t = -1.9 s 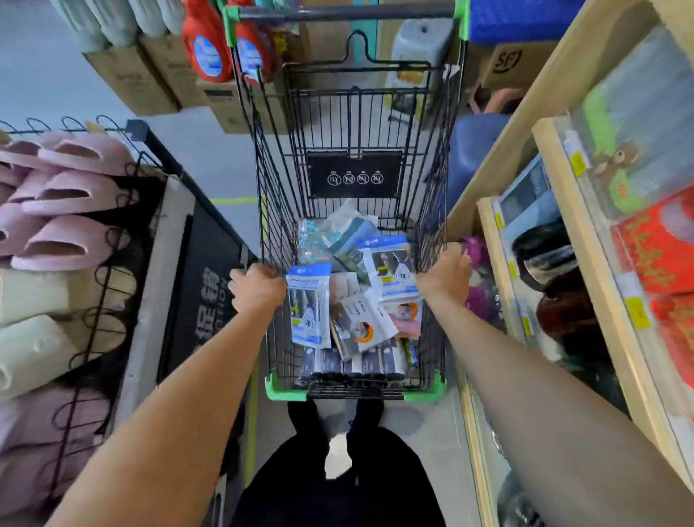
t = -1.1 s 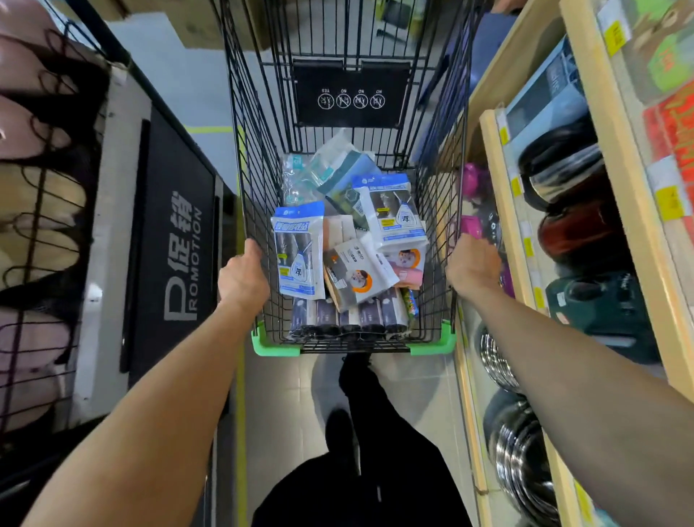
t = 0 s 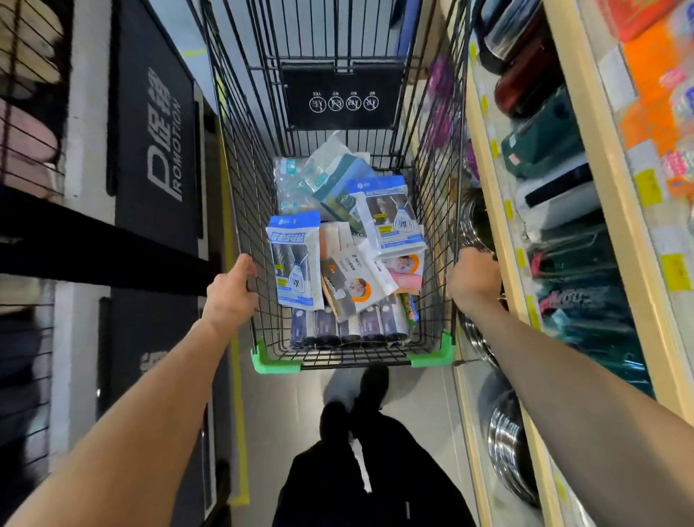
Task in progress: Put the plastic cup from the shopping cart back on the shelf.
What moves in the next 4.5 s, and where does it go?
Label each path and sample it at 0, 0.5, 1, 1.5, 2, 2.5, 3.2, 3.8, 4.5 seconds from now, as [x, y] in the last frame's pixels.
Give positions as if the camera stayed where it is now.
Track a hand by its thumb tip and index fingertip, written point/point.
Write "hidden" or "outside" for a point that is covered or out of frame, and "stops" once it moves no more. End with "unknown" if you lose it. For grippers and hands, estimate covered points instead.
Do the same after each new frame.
black wire shopping cart with green corners: [347, 176] [348, 290] [360, 369] [352, 368] stops
clear and teal pack of plastic cups: [297, 185] [297, 185] [297, 185] [297, 185] [306, 319] [326, 316] [367, 265] [434, 277] [417, 306]
clear and teal pack of plastic cups: [325, 163] [325, 163] [325, 163] [325, 163] [325, 163] [352, 358] [375, 362] [328, 327] [329, 337]
left hand: [248, 298]/[252, 277] [240, 417]/[244, 404] [291, 450]/[278, 463] [295, 363]/[286, 360] [305, 342]/[297, 345] [323, 377]/[294, 353] [341, 386]/[320, 364] [314, 372]/[303, 363] [342, 357]/[315, 353]
right hand: [461, 275]/[461, 276] [462, 400]/[468, 403] [476, 474]/[491, 454] [399, 329]/[394, 334] [370, 333]/[372, 344] [381, 348]/[384, 348] [417, 346]/[396, 353] [405, 349]/[436, 327] [439, 404]/[455, 394]

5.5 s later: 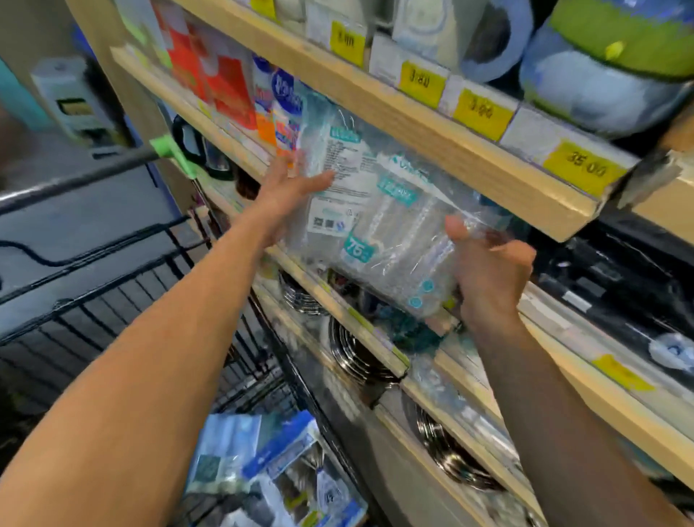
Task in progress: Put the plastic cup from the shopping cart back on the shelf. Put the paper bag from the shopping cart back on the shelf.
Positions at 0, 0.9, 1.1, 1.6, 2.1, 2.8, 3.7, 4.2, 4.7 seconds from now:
black wire shopping cart with green corners: [184, 380] [184, 380] [184, 380] [184, 380] [184, 380] [184, 380] [222, 464] [265, 515] outside
clear and teal pack of plastic cups: [410, 234] [463, 222] [467, 238] stops
clear and teal pack of plastic cups: [334, 179] [300, 184] [270, 193] [379, 219] [362, 216] [384, 165] [389, 217] stops
left hand: [336, 172]/[309, 161] [278, 192]/[274, 181] [272, 211]/[260, 199] [361, 249]/[357, 237] [319, 254]/[299, 235] [369, 206]/[328, 173] outside outside outside
right hand: [452, 213]/[473, 239] [477, 237]/[517, 230] [446, 257]/[526, 254] [351, 263]/[379, 240] [357, 252]/[380, 232] [393, 204]/[411, 220] [369, 445]/[363, 428] [423, 497]/[420, 485] outside

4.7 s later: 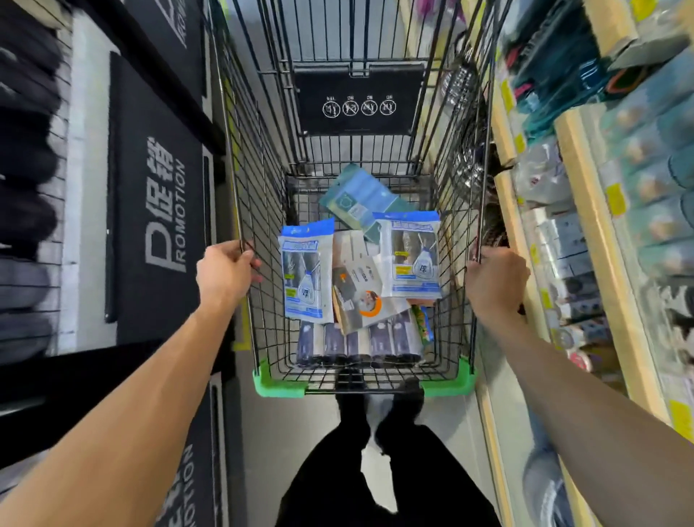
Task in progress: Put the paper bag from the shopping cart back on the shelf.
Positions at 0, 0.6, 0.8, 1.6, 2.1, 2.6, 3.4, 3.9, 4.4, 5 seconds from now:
black wire shopping cart with green corners: [360, 201] [328, 253] stops
white, pink and blue pack of bags: hidden hidden hidden [319, 301] [279, 230] [396, 243] outside outside outside outside
left hand: [245, 250]/[255, 250] [209, 327]/[192, 293] [280, 263]/[293, 252] [293, 299]/[299, 297] [269, 202]/[275, 196] [336, 184]/[345, 167] outside outside outside outside
right hand: [476, 261]/[483, 259] [459, 299]/[445, 272] [380, 283]/[365, 274] [339, 280]/[352, 285] [351, 250]/[374, 240] [457, 268]/[475, 252] outside outside outside outside

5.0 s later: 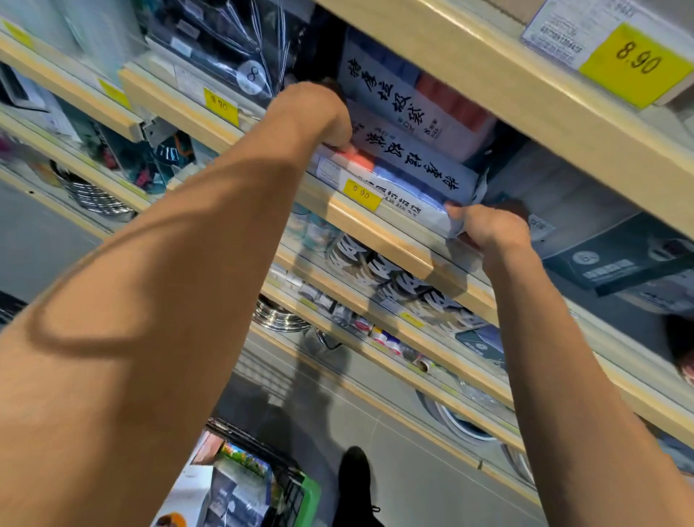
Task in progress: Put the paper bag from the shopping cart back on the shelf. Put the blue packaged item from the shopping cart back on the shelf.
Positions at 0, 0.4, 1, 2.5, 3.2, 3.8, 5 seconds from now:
white, pink and blue pack of bags: [407, 168] [402, 162] [416, 129] hidden hidden hidden [409, 122]
blue and dark green pack of bag rolls: outside outside outside outside [31, 477] outside [332, 148]
left hand: [357, 149]/[323, 123] [330, 148]/[309, 106] [399, 146]/[373, 129] outside [50, 464]/[8, 489] outside [252, 143]/[213, 120]
right hand: [443, 206]/[451, 226] [439, 218]/[449, 226] [467, 198]/[486, 197] [73, 482]/[74, 481] [101, 483]/[95, 487] [37, 494]/[61, 482] [396, 220]/[410, 198]

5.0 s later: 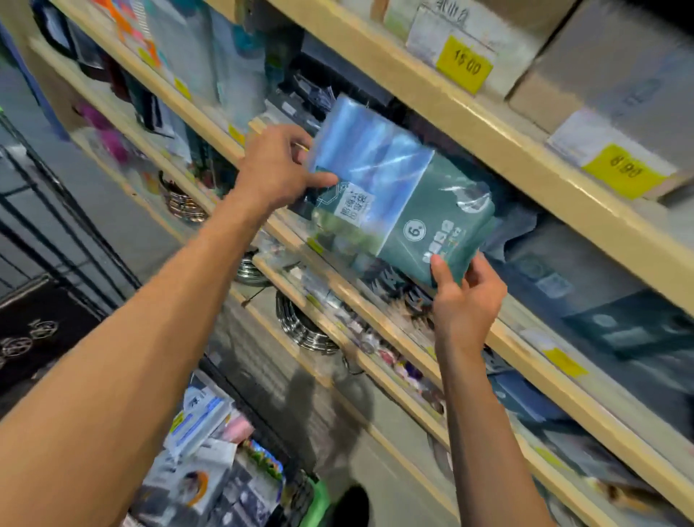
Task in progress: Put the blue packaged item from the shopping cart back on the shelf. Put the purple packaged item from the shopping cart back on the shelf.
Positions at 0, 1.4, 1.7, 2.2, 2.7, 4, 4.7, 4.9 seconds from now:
blue and dark green pack of bag rolls: [399, 196] [564, 286] [601, 311] [601, 321] stops
purple and white multipack of rolls: [244, 500] [244, 500] [244, 500] [244, 500] [244, 500] [244, 500] outside outside
blue and white drawstring bag pouch: [197, 418] [197, 418] [197, 418] [197, 418] [197, 418] [178, 404] [184, 401] [184, 401]
grey and white packet with orange circle: [184, 480] [184, 480] [184, 480] [184, 480] [184, 480] [174, 490] [143, 462] [143, 462]
left hand: [339, 184]/[315, 165] [499, 256]/[475, 235] [537, 275]/[523, 250] [455, 266]/[443, 257] [88, 360]/[90, 365] [100, 465]/[95, 482] [110, 479]/[90, 463] [107, 482]/[86, 457]
right hand: [436, 255]/[450, 240] [610, 338]/[607, 349] [650, 359]/[638, 372] [492, 317]/[501, 321] [154, 388]/[151, 395] [190, 467]/[199, 455] [224, 511]/[253, 486] [197, 525]/[228, 487]

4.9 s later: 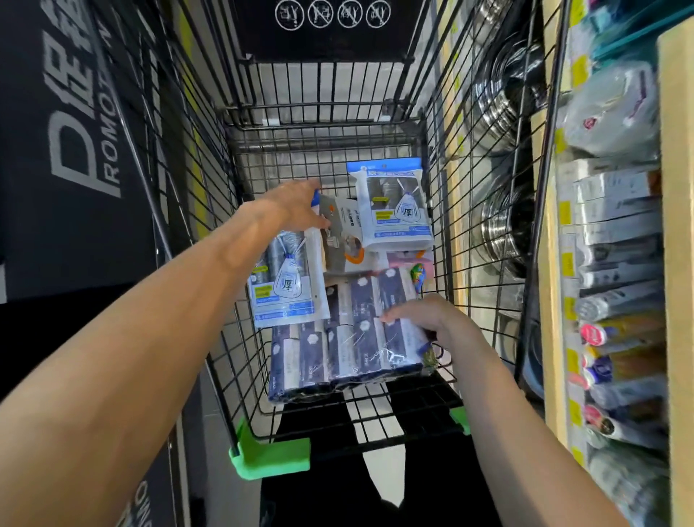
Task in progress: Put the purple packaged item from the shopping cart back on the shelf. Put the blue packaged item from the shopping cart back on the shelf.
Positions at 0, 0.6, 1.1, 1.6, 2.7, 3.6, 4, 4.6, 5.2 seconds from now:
black wire shopping cart with green corners: [336, 185] [336, 185] [336, 185] [336, 185] [336, 185] [357, 149] [349, 147] [356, 209] [361, 298]
purple and white multipack of rolls: [349, 335] [483, 201] outside outside outside hidden hidden hidden hidden
left hand: [329, 223]/[318, 187] [399, 188]/[388, 160] outside outside outside [209, 125]/[157, 92] [198, 286]/[174, 258] [224, 434]/[204, 392] outside
right hand: [378, 322]/[400, 313] [537, 217]/[561, 221] outside outside outside [538, 306]/[537, 302] [549, 340]/[545, 326] [545, 443]/[538, 438] outside

